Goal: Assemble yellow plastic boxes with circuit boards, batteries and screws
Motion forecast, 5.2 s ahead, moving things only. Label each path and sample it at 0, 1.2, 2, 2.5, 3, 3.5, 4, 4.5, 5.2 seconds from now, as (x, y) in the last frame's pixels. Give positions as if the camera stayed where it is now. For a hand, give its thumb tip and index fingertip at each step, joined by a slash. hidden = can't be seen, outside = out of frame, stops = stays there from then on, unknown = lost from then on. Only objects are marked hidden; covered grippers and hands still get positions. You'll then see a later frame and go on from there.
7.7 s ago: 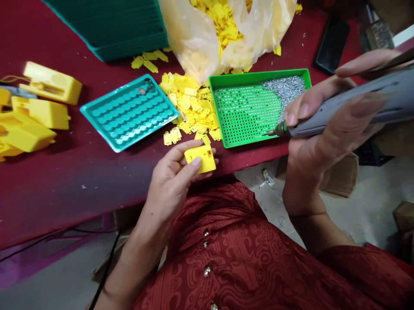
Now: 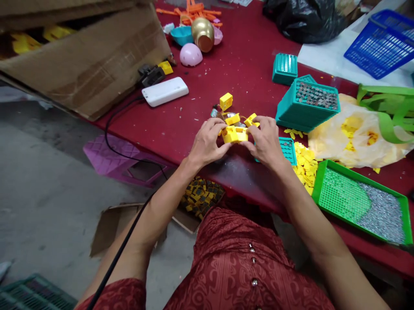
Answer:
yellow plastic box with wires: (241, 134) (245, 179) (238, 175) (242, 176) (248, 182) (262, 184) stops
yellow plastic box: (229, 134) (213, 151) stops
small wired circuit board: hidden (250, 165) (249, 164) (255, 172) (260, 177) (270, 168) (272, 171) (271, 174) (269, 174)
left hand: (228, 142)/(228, 129) (225, 174)/(227, 160) (238, 181)/(238, 168) (238, 177)/(239, 170) (243, 176)/(247, 181) (261, 188)/(265, 174) (268, 196)/(266, 175) (271, 189)/(267, 177) (277, 191)/(268, 178)
right hand: (239, 140)/(246, 133) (244, 186)/(251, 183) (254, 165)/(253, 162) (269, 189)/(259, 187) (265, 189)/(263, 188) (272, 190)/(271, 187) (269, 190)/(265, 187) (271, 192)/(265, 191) (288, 194)/(281, 187)

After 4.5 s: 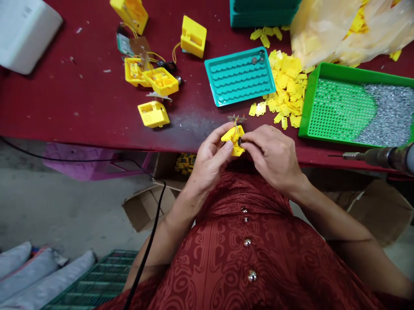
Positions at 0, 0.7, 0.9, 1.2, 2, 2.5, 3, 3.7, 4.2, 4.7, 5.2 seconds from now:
yellow plastic box with wires: (234, 140) (231, 140) (234, 144) (238, 152) (214, 154) (213, 159) (220, 161) (224, 155) (226, 156) (231, 155) (233, 156)
small wired circuit board: (237, 119) (235, 120) (238, 122) (248, 127) (219, 147) (219, 176) (223, 179) (226, 165) (229, 157) (232, 159) (236, 160)
left hand: (237, 141)/(235, 125) (247, 140)/(238, 126) (253, 145)/(240, 128) (258, 156)/(248, 135) (220, 144)/(221, 138) (220, 157)/(222, 142) (230, 158)/(231, 147) (221, 165)/(230, 137) (232, 168)/(234, 135) (241, 168)/(242, 133) (247, 174)/(245, 134)
right hand: (245, 142)/(239, 143) (261, 139)/(252, 132) (276, 132)/(268, 123) (258, 134)/(252, 121) (229, 152)/(220, 154) (227, 175)/(221, 178) (231, 179)/(230, 181) (236, 163)/(228, 165) (241, 153)/(233, 155) (243, 155)/(238, 160) (246, 150)/(242, 157)

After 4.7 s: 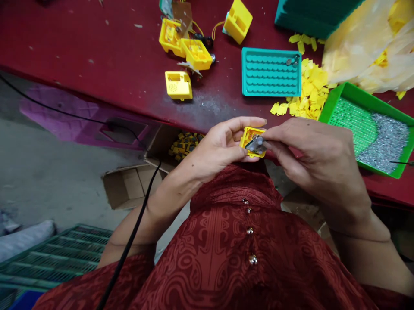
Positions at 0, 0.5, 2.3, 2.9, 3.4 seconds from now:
yellow plastic box with wires: (254, 142) (256, 144) (292, 136) (300, 135) (304, 133)
small wired circuit board: (256, 145) (256, 148) (292, 136) (300, 135) (304, 133)
left hand: (264, 154)/(268, 124) (268, 162)/(271, 126) (303, 140)/(299, 120) (311, 138)/(305, 122) (314, 134)/(310, 121)
right hand: (268, 143)/(261, 147) (270, 140)/(261, 147) outside outside outside

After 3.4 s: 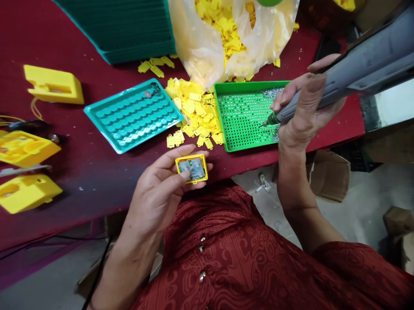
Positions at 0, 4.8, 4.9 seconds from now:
yellow plastic box with wires: (191, 169) (136, 191) (127, 194)
small wired circuit board: (191, 169) (129, 191) (117, 191)
left hand: (199, 166)/(195, 149) (128, 195)/(137, 165) (126, 198)/(135, 168)
right hand: (321, 64)/(315, 71) (158, 103)/(160, 121) (154, 94)/(153, 102)

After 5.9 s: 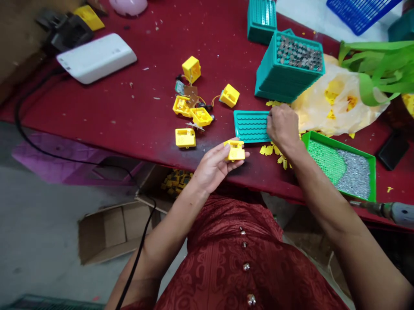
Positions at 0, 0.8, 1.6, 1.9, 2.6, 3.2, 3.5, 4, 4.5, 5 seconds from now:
yellow plastic box with wires: (235, 151) (236, 154) (239, 156) (236, 155) (237, 154) (236, 155) (237, 156) (238, 158) (251, 172) (243, 163)
left hand: (235, 145)/(240, 142) (241, 150)/(240, 143) (243, 154)/(243, 144) (237, 150)/(241, 144) (241, 153)/(240, 144) (246, 158)/(239, 147) (247, 162)/(241, 147) (246, 158)/(244, 148) (260, 171)/(256, 164) (251, 162)/(247, 155)
right hand: (270, 117)/(265, 117) (245, 148)/(241, 145) (236, 151)/(247, 150) (284, 112)/(280, 112) (270, 115)/(269, 117) (239, 152)/(240, 155) (238, 155)/(244, 157) (257, 143)/(262, 146) (259, 167)/(258, 171) (270, 150)/(265, 150)

